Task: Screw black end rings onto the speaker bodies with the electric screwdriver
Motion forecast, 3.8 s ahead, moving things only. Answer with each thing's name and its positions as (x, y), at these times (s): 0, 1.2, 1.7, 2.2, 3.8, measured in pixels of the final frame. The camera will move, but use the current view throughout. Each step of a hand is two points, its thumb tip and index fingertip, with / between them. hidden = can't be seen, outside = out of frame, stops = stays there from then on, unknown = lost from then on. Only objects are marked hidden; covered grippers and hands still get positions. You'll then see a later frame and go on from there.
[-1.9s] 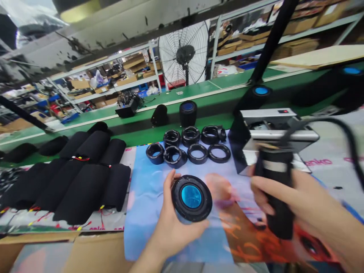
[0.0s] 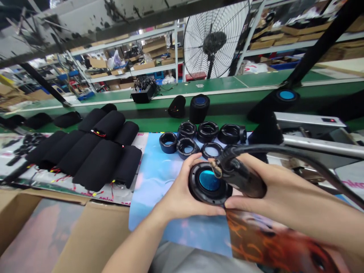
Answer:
black cylindrical speaker with blue end: (209, 183) (209, 184) (208, 181) (266, 178) (268, 176)
black corded electric screwdriver: (240, 174) (236, 176) (324, 161) hidden hidden
black plastic end ring: (209, 184) (209, 184) (210, 181) (275, 177) (279, 174)
left hand: (232, 224)/(201, 153) (234, 223)/(204, 161) (229, 208)/(206, 162) (292, 203)/(267, 156) (306, 206)/(263, 155)
right hand: (225, 195)/(237, 183) (224, 191)/(223, 171) unknown

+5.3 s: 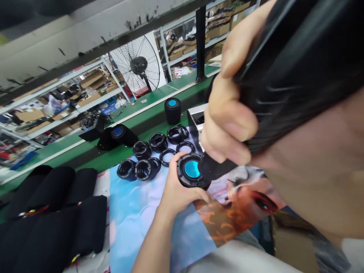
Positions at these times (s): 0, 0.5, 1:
black cylindrical speaker with blue end: (193, 171) (191, 181) (193, 171)
left hand: (223, 196)/(186, 154) (213, 190)/(196, 163) (217, 189)/(186, 154)

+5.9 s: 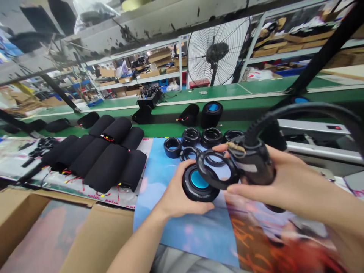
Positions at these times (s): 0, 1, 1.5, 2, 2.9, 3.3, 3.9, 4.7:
black cylindrical speaker with blue end: (200, 183) (219, 186) (219, 185) (237, 186) (278, 189) stops
black corded electric screwdriver: (256, 167) (255, 182) (253, 183) (318, 178) hidden hidden hidden outside
black plastic end ring: (217, 169) (219, 186) (219, 185) (237, 185) (278, 188) stops
left hand: (218, 212)/(198, 162) (242, 221)/(213, 163) (247, 222)/(214, 161) (261, 208)/(235, 166) (311, 217)/(273, 168) (309, 217)/(275, 168) (316, 222)/(268, 163) (319, 222)/(270, 166)
right hand: (225, 183)/(220, 151) (231, 200)/(228, 172) (233, 198)/(233, 177) unknown

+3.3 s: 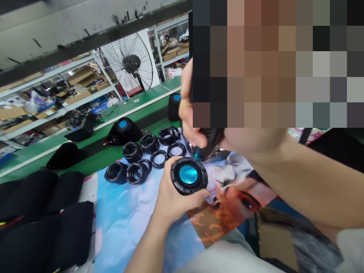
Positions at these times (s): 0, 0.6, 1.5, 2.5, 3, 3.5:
black cylindrical speaker with blue end: (189, 177) (186, 177) (185, 178) (188, 170) (184, 176) (181, 171)
black corded electric screwdriver: (269, 72) (263, 68) (232, 100) hidden hidden hidden
black plastic end ring: (189, 176) (188, 175) (188, 175) (187, 173) (184, 183) (185, 174)
left hand: (207, 189)/(183, 159) (210, 191)/(179, 156) (211, 190)/(181, 158) (214, 193)/(181, 157) (212, 192)/(187, 163) (206, 188)/(180, 158)

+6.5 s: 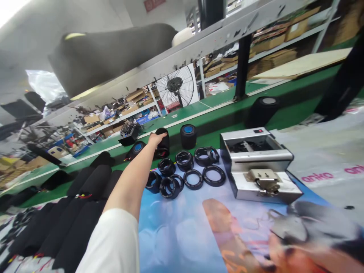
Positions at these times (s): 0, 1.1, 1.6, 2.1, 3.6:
black cylindrical speaker with blue end: (135, 151) (135, 151) (137, 152) (105, 161) (177, 232)
left hand: (164, 129)/(160, 130) (163, 160)/(160, 160) (137, 144)/(133, 141) (105, 164)/(60, 158) (194, 270)/(171, 205)

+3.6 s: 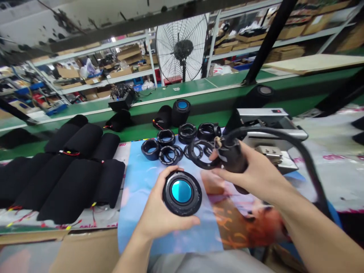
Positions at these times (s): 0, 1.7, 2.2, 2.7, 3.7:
black corded electric screwdriver: (233, 161) (236, 194) hidden hidden (227, 175)
black cylindrical speaker with blue end: (182, 193) (201, 194) (201, 194) (200, 192) (200, 191)
black plastic end ring: (204, 153) (201, 194) (200, 195) (199, 192) (200, 191)
left hand: (203, 222)/(178, 169) (230, 241)/(188, 167) (225, 251)/(189, 166) (227, 246)/(195, 167) (223, 219)/(189, 169)
right hand: (214, 167)/(213, 156) (212, 208)/(204, 175) unknown

